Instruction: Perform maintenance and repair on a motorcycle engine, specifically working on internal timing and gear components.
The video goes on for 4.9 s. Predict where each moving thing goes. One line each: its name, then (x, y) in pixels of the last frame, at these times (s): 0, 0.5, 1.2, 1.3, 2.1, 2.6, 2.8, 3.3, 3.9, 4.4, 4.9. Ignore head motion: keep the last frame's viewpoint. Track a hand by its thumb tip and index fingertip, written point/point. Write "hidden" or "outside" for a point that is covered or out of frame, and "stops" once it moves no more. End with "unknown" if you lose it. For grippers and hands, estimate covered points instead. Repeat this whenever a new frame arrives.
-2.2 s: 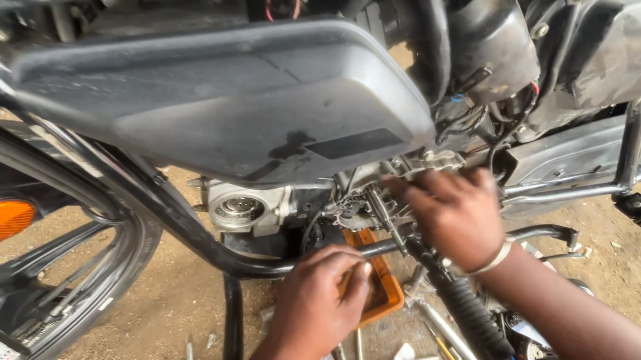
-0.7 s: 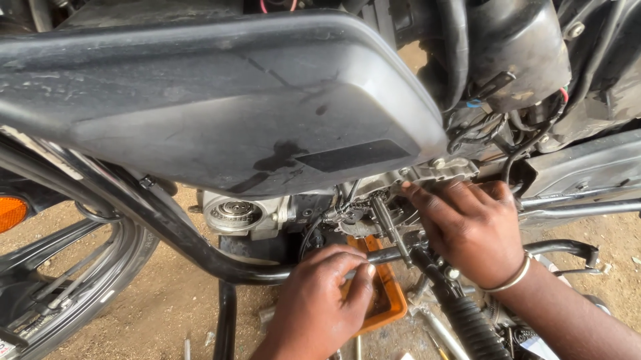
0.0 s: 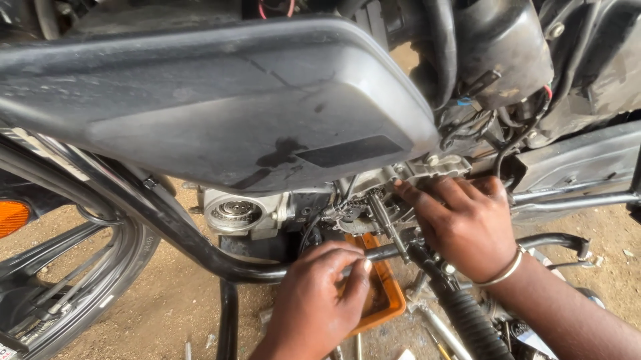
silver metal spanner: hidden hidden hidden hidden hidden hidden hidden hidden (389, 222) (386, 267) (369, 279)
left hand: (366, 266)/(362, 258) (364, 265)/(361, 260) (365, 266)/(361, 262) (365, 265)/(361, 261) (366, 271)/(362, 263) (358, 251)/(340, 207) (357, 248)/(336, 203) (360, 256)/(339, 209) (393, 266)/(355, 205) (379, 263)/(354, 208) (332, 246)/(330, 202)
right hand: (419, 205)/(402, 186) (421, 202)/(399, 183) (407, 202)/(395, 191) (405, 208)/(397, 201) (405, 211)/(389, 193) (393, 207)/(375, 188) (395, 199)/(383, 185) (399, 202)/(389, 192) (387, 235)/(385, 204) (384, 211)/(383, 206) (368, 215)/(368, 216)

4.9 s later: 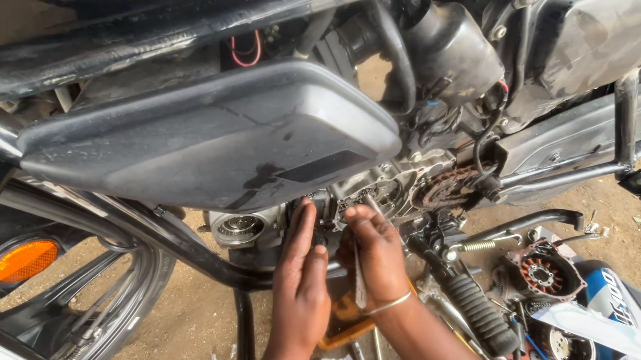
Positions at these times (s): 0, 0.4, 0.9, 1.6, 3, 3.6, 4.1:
silver metal spanner: (359, 272) (344, 274) (350, 269) hidden (344, 282) (350, 272) (347, 291)
right hand: (351, 210)/(352, 211) (345, 216)/(344, 212) (347, 212)/(351, 211) (345, 203)/(352, 204) (341, 219)/(345, 219) (346, 209)/(348, 211) (331, 226)/(334, 225)

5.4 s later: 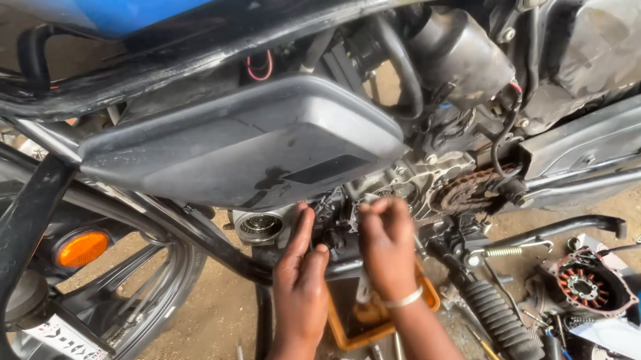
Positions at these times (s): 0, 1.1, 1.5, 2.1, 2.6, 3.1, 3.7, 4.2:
silver metal spanner: (364, 280) hidden hidden (348, 208) (345, 204) (344, 202) (338, 217) (335, 220)
left hand: (319, 251)/(310, 212) (325, 235)/(316, 222) (323, 234)/(315, 223) (325, 233)/(311, 218) (325, 231)/(312, 216) (323, 229)/(310, 214) (323, 233)/(310, 214) (323, 234)/(310, 212)
right hand: (359, 214)/(363, 219) (339, 231)/(355, 231) (344, 235)/(363, 207) (350, 209)/(342, 222) (345, 205)/(348, 221) (346, 205)/(348, 218) stops

